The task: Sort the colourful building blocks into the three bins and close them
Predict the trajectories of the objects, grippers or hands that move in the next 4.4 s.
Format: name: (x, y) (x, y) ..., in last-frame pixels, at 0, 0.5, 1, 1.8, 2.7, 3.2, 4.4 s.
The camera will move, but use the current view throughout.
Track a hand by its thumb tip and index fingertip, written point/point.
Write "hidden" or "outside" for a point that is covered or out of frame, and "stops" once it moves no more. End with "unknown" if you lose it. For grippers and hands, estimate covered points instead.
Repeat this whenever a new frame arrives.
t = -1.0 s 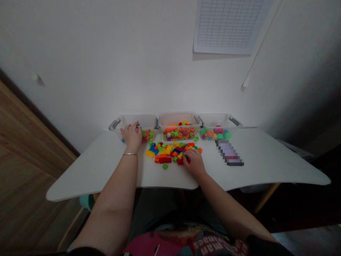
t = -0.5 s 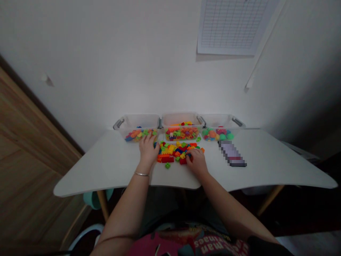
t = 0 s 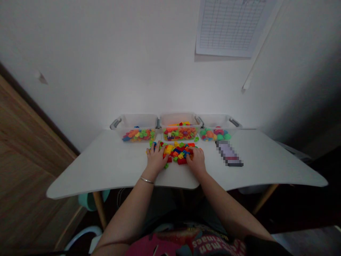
left hand: (168, 154)/(165, 145) (168, 154)/(164, 146) (168, 154)/(165, 146) (168, 154)/(165, 146) (174, 154)/(176, 148) (181, 155)/(181, 154) (148, 127)/(147, 124)
right hand: (188, 154)/(187, 149) (198, 141)/(198, 138) (195, 141)/(196, 139) (195, 141)/(195, 141) (185, 154)/(185, 154) (185, 155)/(184, 154) (191, 153)/(189, 150)

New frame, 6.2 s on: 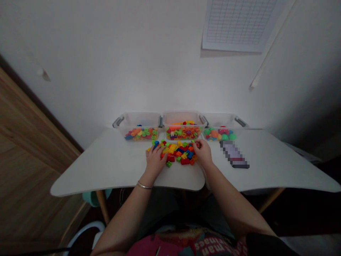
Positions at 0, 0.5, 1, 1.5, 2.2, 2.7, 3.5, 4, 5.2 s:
small lime green block: (198, 144) (182, 156) (166, 138) (151, 120) hidden hidden hidden hidden hidden
large yellow block: (172, 148) (172, 148) (172, 148) (172, 148) (172, 148) (172, 148) (175, 151) (180, 155) (199, 118)
left hand: (165, 154)/(165, 147) (178, 156)/(179, 153) (170, 148)/(170, 147) (150, 122)/(150, 118) (152, 128)/(152, 121) (169, 153)/(171, 146) (174, 158)/(172, 147) (177, 161)/(179, 150) (161, 153)/(158, 145)
right hand: (193, 143)/(193, 143) (182, 157)/(179, 156) (182, 156)/(181, 156) (183, 157)/(181, 157) (184, 156)/(182, 156) (184, 155)/(182, 155) (182, 155)/(182, 154) (179, 160)/(181, 152) (199, 122)/(203, 119)

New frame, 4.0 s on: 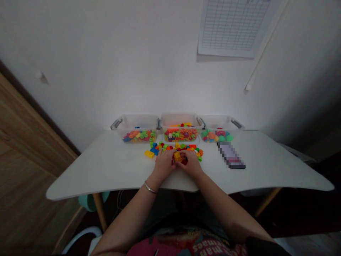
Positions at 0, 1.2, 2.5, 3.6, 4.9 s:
large yellow block: (177, 156) (195, 121) hidden hidden hidden
small orange block: (201, 153) (201, 153) (201, 153) (202, 154) (194, 123)
left hand: (175, 162)/(176, 152) (159, 154)/(156, 147) stops
right hand: (177, 161)/(179, 154) (195, 124)/(200, 121) (204, 157)/(198, 151) (201, 156)/(202, 153) (191, 122)/(190, 121)

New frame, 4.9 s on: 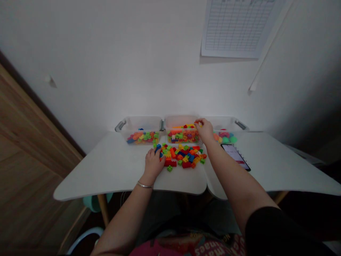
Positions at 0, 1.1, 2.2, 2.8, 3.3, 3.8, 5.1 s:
red-orange block: hidden (206, 153) (213, 146) (190, 123) hidden hidden hidden
right hand: (195, 123)/(195, 122) (205, 155)/(204, 151) (210, 146)/(210, 142) (189, 124)/(191, 122) (187, 125)/(190, 121) (197, 140)/(198, 137) (205, 154)/(205, 153)

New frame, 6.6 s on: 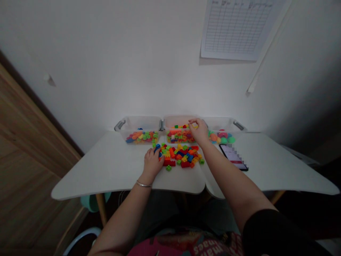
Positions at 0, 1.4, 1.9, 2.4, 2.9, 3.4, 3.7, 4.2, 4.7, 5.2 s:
small lime green block: (202, 161) (206, 159) (214, 133) (190, 123) hidden hidden hidden hidden hidden hidden
small yellow block: hidden (200, 156) (200, 156) (200, 156) (200, 156) (200, 156) (200, 156) (203, 155) (199, 126) (186, 123)
right hand: (190, 124)/(190, 124) (201, 160)/(204, 160) (208, 128)/(211, 132) (187, 121)/(189, 124) (190, 123)/(189, 123) (204, 151)/(203, 148) (201, 157)/(200, 151) (201, 156)/(202, 152) (198, 128)/(201, 125) (186, 123)/(188, 122)

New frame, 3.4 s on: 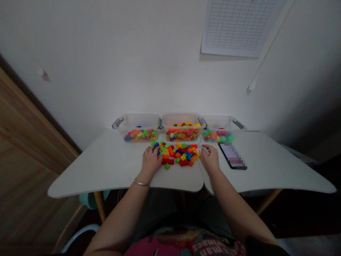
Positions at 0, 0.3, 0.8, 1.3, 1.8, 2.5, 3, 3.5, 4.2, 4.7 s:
small yellow block: (198, 154) (198, 154) (202, 153) (198, 124) (185, 121) hidden hidden hidden hidden hidden
small white block: (197, 151) (197, 151) (197, 151) (197, 151) (197, 151) (197, 151) (197, 151) (198, 152) (202, 118) (195, 120)
right hand: (203, 150)/(201, 147) (199, 156)/(199, 150) (200, 155)/(201, 151) (197, 126)/(199, 123) (185, 121)/(187, 120) (202, 139)/(200, 138) (199, 154)/(198, 150) (197, 155)/(198, 152) (203, 121)/(205, 119) (196, 122)/(197, 119)

